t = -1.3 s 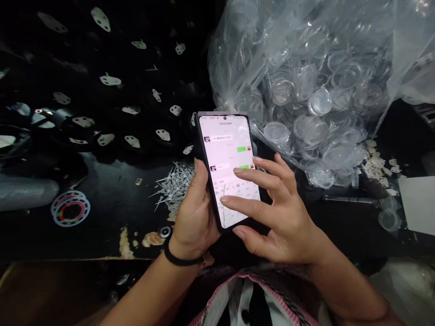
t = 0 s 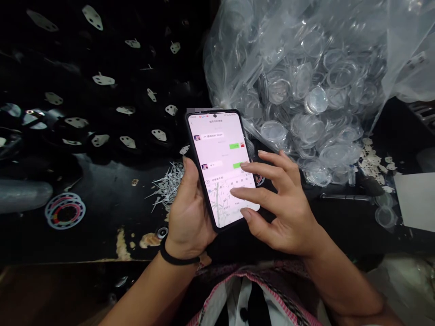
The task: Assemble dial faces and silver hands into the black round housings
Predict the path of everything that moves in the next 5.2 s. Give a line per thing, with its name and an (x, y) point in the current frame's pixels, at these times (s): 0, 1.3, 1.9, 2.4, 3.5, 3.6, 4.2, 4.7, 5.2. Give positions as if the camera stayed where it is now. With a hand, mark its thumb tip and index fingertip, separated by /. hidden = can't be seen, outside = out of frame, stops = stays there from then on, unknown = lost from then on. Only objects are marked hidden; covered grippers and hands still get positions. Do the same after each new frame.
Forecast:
left hand: (185, 153)/(227, 143) (178, 153)/(220, 140) (180, 153)/(223, 142) (186, 153)/(228, 144) (181, 154)/(225, 141) (176, 153)/(221, 139) stops
right hand: (247, 207)/(237, 197) (245, 206)/(236, 194) (241, 215)/(232, 204) (238, 217)/(228, 202) (249, 210)/(239, 202) (255, 204)/(247, 202) (257, 197)/(248, 194) (257, 196)/(248, 193) (256, 198)/(249, 199)

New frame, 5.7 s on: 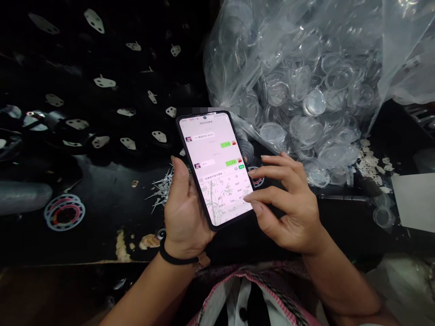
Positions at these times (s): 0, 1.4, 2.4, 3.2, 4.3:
black smartphone: (215, 169) (219, 170) (220, 172) (63, 296) outside
left hand: (173, 155)/(222, 142) (177, 154)/(223, 143) (175, 157)/(225, 147) outside/(123, 177) outside
right hand: (254, 200)/(248, 201) (255, 190)/(248, 172) (256, 189)/(258, 152) (271, 192)/(267, 165) (312, 238)/(301, 213)

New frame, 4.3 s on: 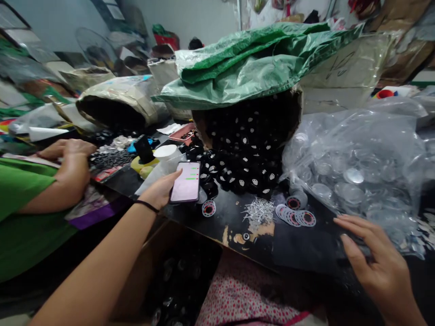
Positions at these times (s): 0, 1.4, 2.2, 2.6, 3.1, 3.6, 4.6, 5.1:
black smartphone: (186, 182) (194, 183) stops
black round housing: hidden (266, 236) (264, 227) (270, 222) (266, 222) (280, 233) (253, 232) (250, 226)
red and grey dial face: hidden (304, 211) (302, 209) (293, 220) (291, 224) (283, 230) (254, 229) (250, 223)
left hand: (180, 169)/(185, 170) (273, 239)/(269, 226) (257, 216)/(267, 218) (261, 213)/(271, 213) (261, 219)/(267, 215) (275, 233)/(278, 224) (256, 233)/(255, 227) (251, 225)/(254, 221)
right hand: (341, 235)/(333, 220) (293, 225)/(289, 218) (304, 211)/(304, 213) (296, 220)/(295, 221) (293, 224)/(290, 224) (285, 227)/(291, 229) (272, 213)/(274, 215) (272, 214)/(273, 218)

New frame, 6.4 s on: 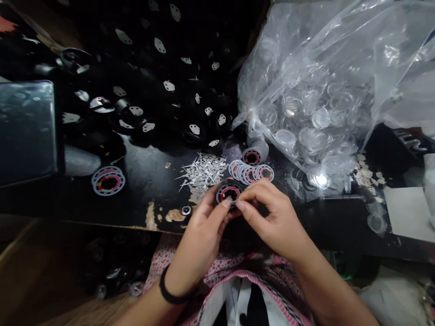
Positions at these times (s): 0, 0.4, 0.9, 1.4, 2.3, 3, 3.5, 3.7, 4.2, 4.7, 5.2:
black round housing: (229, 195) (233, 198) (227, 206) (236, 207) (264, 214) (262, 213) (259, 208) (258, 206) (247, 203) (246, 208) (247, 203)
red and grey dial face: (229, 196) (234, 200) (235, 203) (236, 206) (264, 214) (262, 213) (259, 207) (258, 205) (247, 203) (246, 208) (247, 202)
silver gauge needle: (233, 202) (236, 204) (236, 205) (236, 206) hidden hidden hidden (257, 206) (252, 207) (248, 209) (246, 202)
thin metal pressing tool: (342, 197) (342, 197) (342, 197) (360, 196) hidden hidden (333, 201) (337, 201) (348, 202) stops
left hand: (227, 193)/(225, 181) (236, 204)/(233, 188) (239, 214)/(234, 196) (227, 207)/(233, 196) (267, 209)/(265, 207) (265, 211)/(265, 207) unknown
right hand: (240, 202)/(240, 208) (243, 203)/(242, 210) (243, 213)/(246, 226) (368, 193)/(354, 197) unknown

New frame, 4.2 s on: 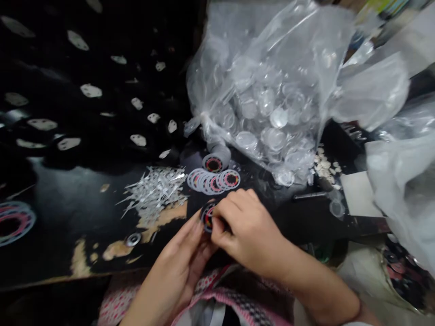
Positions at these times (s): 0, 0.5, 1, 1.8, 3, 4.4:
black round housing: (209, 217) (204, 225) (207, 218) (210, 228) hidden hidden
red and grey dial face: (209, 217) (204, 225) (207, 217) (211, 231) hidden hidden
silver gauge needle: (213, 222) (206, 226) (205, 217) hidden hidden hidden
clear plastic round cover: hidden hidden (276, 137) (211, 230) hidden hidden
black round housing: hidden hidden hidden hidden (156, 155) (162, 222)
left hand: (206, 218)/(209, 208) (207, 215)/(207, 209) (204, 213)/(209, 208) (213, 226)/(212, 201) (161, 166)/(166, 148) (131, 214)/(167, 203)
right hand: (216, 216)/(217, 224) (244, 144)/(243, 136) (271, 139)/(269, 135) (210, 204)/(207, 210) (191, 215)/(189, 215) (205, 201)/(205, 184)

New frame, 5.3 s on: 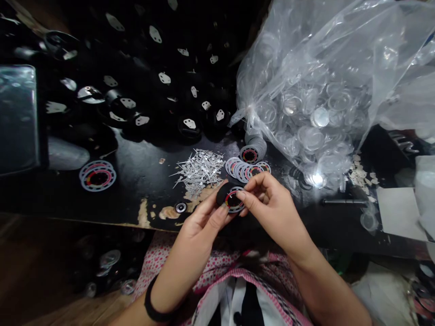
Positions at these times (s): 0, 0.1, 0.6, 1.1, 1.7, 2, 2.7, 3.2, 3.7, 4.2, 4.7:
thin metal pressing tool: (343, 201) (343, 201) (343, 201) (343, 201) (343, 201) (343, 201) (343, 201) (274, 212) (286, 221) (333, 198) (347, 197)
black round housing: (230, 198) (231, 199) (193, 213) (192, 194) (219, 193) (221, 195) (234, 205) (258, 210) (258, 209) (257, 210) (249, 201)
red and grey dial face: (235, 200) (235, 201) (193, 214) (191, 196) (220, 194) (223, 197) (235, 205) (258, 210) (258, 209) (257, 209) (250, 201)
silver gauge needle: hidden hidden hidden hidden (222, 198) (225, 199) (234, 204) (257, 209) (258, 209) (256, 209) (251, 201)
left hand: (225, 203)/(228, 185) (227, 206)/(228, 186) (194, 212)/(195, 201) (190, 195)/(193, 186) (222, 196)/(220, 181) (224, 199)/(223, 187) (228, 200)/(236, 197) (257, 205)/(259, 204) (259, 206)/(258, 204) (249, 205)/(254, 204) (243, 197)/(246, 190)
right hand: (238, 190)/(247, 191) (236, 194)/(245, 194) (226, 189)/(225, 189) (214, 191)/(220, 191) (228, 197)/(230, 204) (231, 198)/(234, 207) (362, 189)/(354, 188) (303, 207)/(298, 219) (263, 222)/(264, 236) (355, 191)/(347, 191) (270, 205)/(264, 202)

